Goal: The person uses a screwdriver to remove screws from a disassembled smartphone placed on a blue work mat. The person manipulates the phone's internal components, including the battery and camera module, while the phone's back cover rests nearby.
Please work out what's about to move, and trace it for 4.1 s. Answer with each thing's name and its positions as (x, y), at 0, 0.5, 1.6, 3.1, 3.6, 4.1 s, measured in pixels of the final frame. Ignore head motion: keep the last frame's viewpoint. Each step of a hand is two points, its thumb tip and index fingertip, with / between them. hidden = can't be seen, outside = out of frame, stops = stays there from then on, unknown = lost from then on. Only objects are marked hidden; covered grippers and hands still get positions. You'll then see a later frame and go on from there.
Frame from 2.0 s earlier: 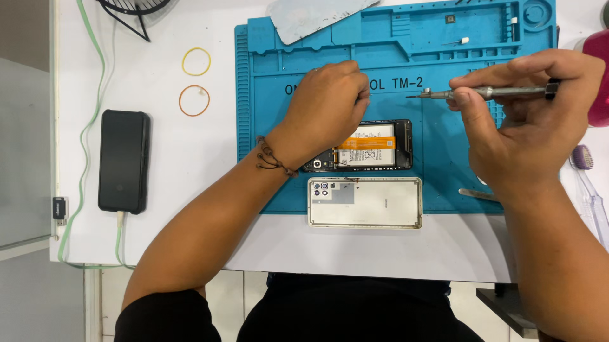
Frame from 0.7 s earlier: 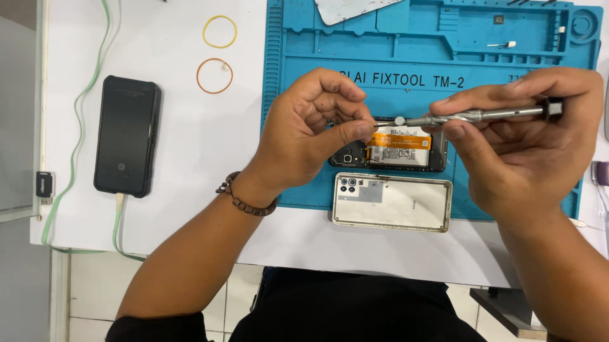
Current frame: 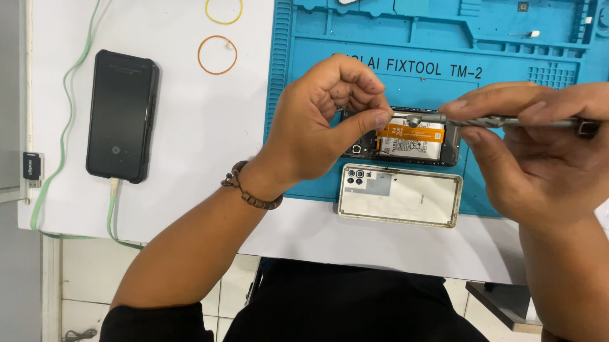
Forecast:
silver precision screwdriver: (495, 122) (434, 142) (394, 157) (372, 153) (377, 153) (380, 154)
left hand: (389, 114)/(377, 97) (360, 140)/(374, 106) (358, 152)/(371, 117) (355, 154)/(367, 118) (358, 157)/(369, 118) (360, 157)/(371, 116)
right hand: (470, 126)/(536, 118) (414, 143)/(461, 125) (371, 166)/(404, 153) (382, 156)/(391, 157) (371, 159)/(394, 154) (362, 159)/(394, 157)

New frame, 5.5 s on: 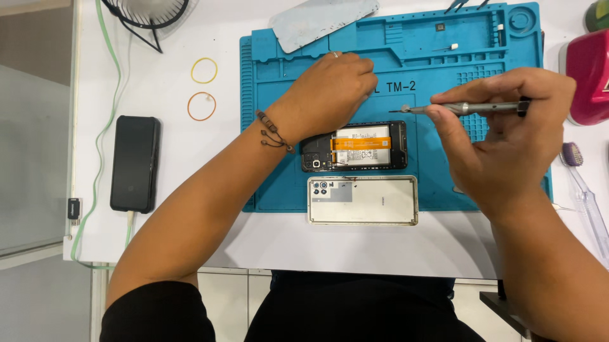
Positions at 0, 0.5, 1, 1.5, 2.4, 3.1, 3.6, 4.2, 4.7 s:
silver precision screwdriver: (462, 108) (433, 115) (374, 141) (366, 141) (333, 147) (309, 158) (287, 165) (297, 165) (301, 165)
left hand: (366, 91)/(362, 97) (303, 113)/(298, 111) (296, 154)/(288, 125) (299, 156)/(289, 133) (286, 147)/(286, 126) (295, 161)/(294, 137) stops
right hand: (431, 101)/(491, 86) (409, 112)/(463, 94) (363, 140)/(405, 121) (355, 144)/(395, 122) (322, 157)/(340, 134) (303, 166)/(303, 146) (286, 166)/(297, 167) (278, 178)/(314, 164) (282, 177)/(319, 162)

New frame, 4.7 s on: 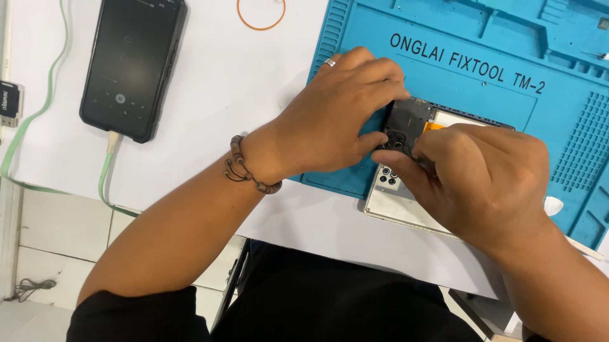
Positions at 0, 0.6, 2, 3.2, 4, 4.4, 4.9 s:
silver precision screwdriver: (415, 155) (410, 148) (403, 151) hidden hidden outside (582, 88)
left hand: (383, 138)/(404, 109) (387, 143)/(405, 103) (389, 143)/(407, 106) (381, 137)/(420, 100) (407, 156)/(422, 102) (404, 138)/(420, 100) (412, 122)/(423, 94)
right hand: (381, 162)/(442, 160) (409, 152)/(426, 145) (388, 156)/(415, 162) (411, 151)/(406, 151) (400, 146)/(418, 146) (594, 70)/outside (559, 77)/outside

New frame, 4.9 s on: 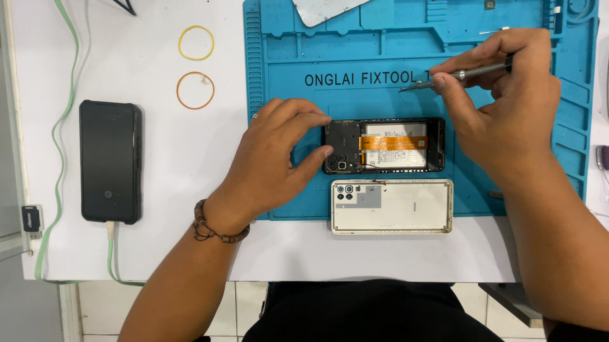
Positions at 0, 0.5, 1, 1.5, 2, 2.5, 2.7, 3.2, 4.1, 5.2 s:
silver precision screwdriver: (459, 76) (426, 103) (417, 108) (415, 117) (408, 111) (422, 109) (406, 119) (387, 128) (378, 122) (359, 132)
left hand: (327, 147)/(329, 122) (343, 148)/(347, 123) (341, 143)/(343, 145) (335, 140)/(335, 146) (339, 142)/(340, 140) (317, 131)/(321, 137) (305, 125)/(294, 144) (301, 139)/(299, 145) (310, 131)/(317, 125) (308, 135)/(313, 135)
right hand: (440, 71)/(483, 57) (416, 99)/(456, 75) (408, 105)/(449, 80) (400, 120)/(449, 97) (397, 115)/(439, 92) (407, 109)/(457, 89) (386, 124)/(422, 103) (377, 134)/(400, 112) (379, 129)/(379, 106) (341, 138)/(362, 118)

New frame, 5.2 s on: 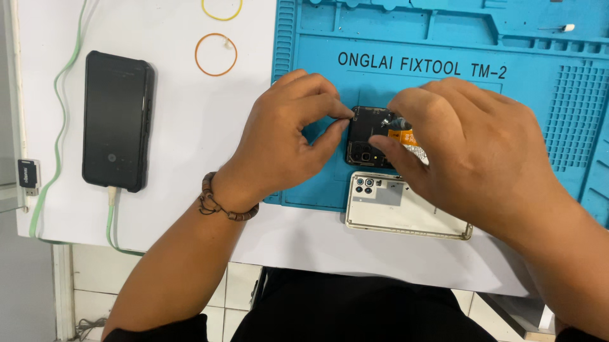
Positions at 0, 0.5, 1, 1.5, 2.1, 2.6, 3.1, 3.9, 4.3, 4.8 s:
silver precision screwdriver: (402, 123) (403, 124) (401, 125) (415, 119) (472, 92) (456, 98) (412, 123) (359, 144) hidden hidden
left hand: (343, 119)/(349, 120) (343, 121)/(342, 122) (347, 122)/(345, 123) (349, 124)/(349, 128) (358, 121)/(361, 119) (358, 122)/(359, 119) (339, 141)/(354, 99) (348, 148)/(357, 115) (346, 144)/(356, 116) (345, 142)/(363, 113)
right hand: (378, 127)/(409, 108) (395, 133)/(412, 108) (403, 127)/(415, 116) (387, 112)/(426, 108) (459, 83)/(525, 63) (434, 105)/(498, 82) (387, 131)/(393, 120) (343, 148)/(367, 134) (355, 126)/(379, 134) (381, 126)/(387, 152)

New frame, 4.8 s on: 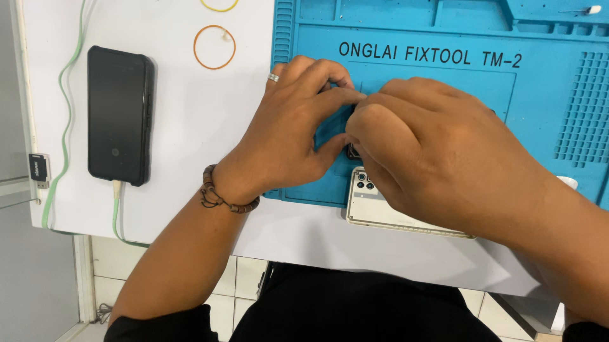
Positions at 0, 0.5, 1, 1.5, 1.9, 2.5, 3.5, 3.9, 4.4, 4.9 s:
silver precision screwdriver: hidden hidden hidden hidden (351, 139) (354, 133) (393, 80) (379, 87) (372, 94) (385, 94)
left hand: (345, 138)/(363, 108) (347, 137)/(365, 107) (353, 137)/(362, 109) (344, 137)/(358, 110) (343, 140)/(355, 114) (352, 137)/(348, 116) (345, 141)/(350, 106) (345, 141)/(352, 104) (345, 139)/(351, 108) (346, 142)/(347, 108)
right hand: (378, 122)/(382, 149) (375, 118)/(388, 154) (346, 126)/(380, 145) (357, 133)/(353, 135) (356, 138)/(353, 128) (336, 142)/(356, 123) (369, 102)/(395, 54) (378, 102)/(376, 69) (359, 92)/(368, 77) (355, 92)/(395, 87)

